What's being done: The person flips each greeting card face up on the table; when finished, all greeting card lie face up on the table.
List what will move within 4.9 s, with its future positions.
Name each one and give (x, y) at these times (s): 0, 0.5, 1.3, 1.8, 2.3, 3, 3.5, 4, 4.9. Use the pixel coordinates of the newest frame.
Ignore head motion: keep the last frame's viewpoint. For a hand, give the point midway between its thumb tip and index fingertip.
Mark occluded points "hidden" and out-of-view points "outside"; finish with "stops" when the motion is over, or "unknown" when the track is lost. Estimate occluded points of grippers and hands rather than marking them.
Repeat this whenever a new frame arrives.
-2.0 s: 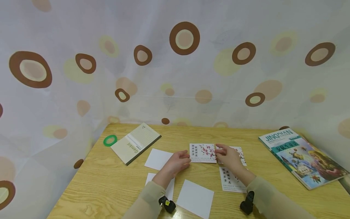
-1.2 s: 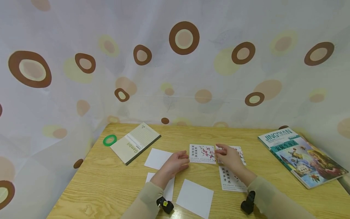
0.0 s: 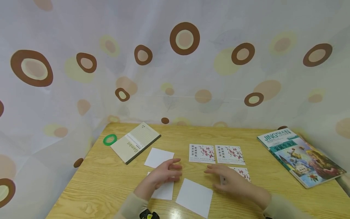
carnation greeting card: (195, 198) (195, 198) (194, 198) (195, 198) (195, 197) (196, 197) (194, 194) (193, 188) (196, 183)
left hand: (185, 164) (186, 168) (187, 170) (187, 170) (188, 171) (189, 173) (188, 171) (185, 170) (187, 168)
right hand: (210, 176) (209, 193) (206, 208) (205, 207) (205, 207) (205, 206) (207, 205) (209, 197) (213, 182)

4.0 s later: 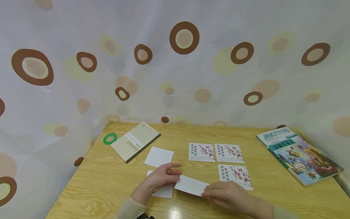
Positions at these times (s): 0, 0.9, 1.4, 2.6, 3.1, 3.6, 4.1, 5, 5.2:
carnation greeting card: (192, 186) (196, 181) (198, 178) (203, 173) stops
right hand: (208, 195) (212, 180) (214, 177) (219, 162) stops

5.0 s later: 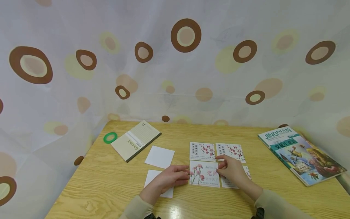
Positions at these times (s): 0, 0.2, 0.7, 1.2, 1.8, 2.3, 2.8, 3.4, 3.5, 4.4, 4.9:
carnation greeting card: (205, 173) (204, 173) (203, 174) (193, 178) stops
left hand: (192, 168) (192, 168) (191, 167) (183, 162) (165, 153) (156, 152) (149, 153) (148, 153) (148, 153) (150, 153) (151, 154)
right hand: (218, 163) (218, 163) (218, 163) (215, 156) (196, 147) (182, 151) (174, 158) (171, 164) stops

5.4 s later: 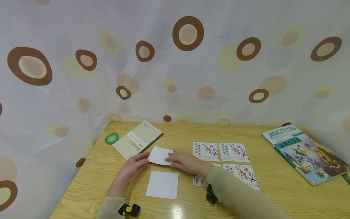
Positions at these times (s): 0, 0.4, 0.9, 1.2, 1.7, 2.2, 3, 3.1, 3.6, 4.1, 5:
plum blossom greeting card: (162, 156) (160, 154) (160, 152) (164, 151) (166, 150) (168, 151) (172, 150) (173, 151) (174, 150) stops
left hand: (153, 154) (152, 154) (154, 152) (154, 150) (156, 148) (159, 147) (164, 146) (164, 146) (167, 145) stops
right hand: (172, 161) (173, 157) (175, 150) (176, 147) (180, 142) (184, 140) (189, 140) (189, 140) (191, 141) (192, 142) (193, 144)

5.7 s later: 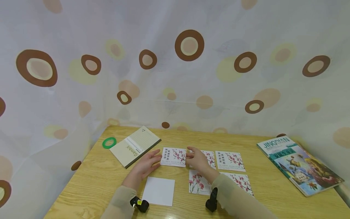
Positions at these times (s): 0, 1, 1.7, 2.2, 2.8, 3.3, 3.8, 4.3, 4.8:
left hand: (165, 152) (162, 156) (153, 160) (151, 163) (150, 165) (151, 166) (155, 170) (156, 172) (156, 173)
right hand: (190, 152) (188, 156) (181, 169) (177, 184) (173, 196) (172, 198) (173, 196) stops

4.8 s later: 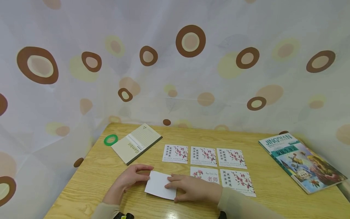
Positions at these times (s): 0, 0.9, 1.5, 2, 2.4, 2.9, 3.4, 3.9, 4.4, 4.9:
plum blossom greeting card: (161, 185) (163, 179) (164, 174) (166, 174) (166, 172) (170, 172) (172, 171) stops
left hand: (157, 170) (156, 168) (157, 166) (158, 166) (158, 167) (162, 168) (164, 165) (164, 165) (164, 167) (165, 168)
right hand: (173, 190) (177, 181) (180, 174) (181, 170) (183, 164) (187, 160) (189, 159) (189, 159) (189, 162) (189, 165)

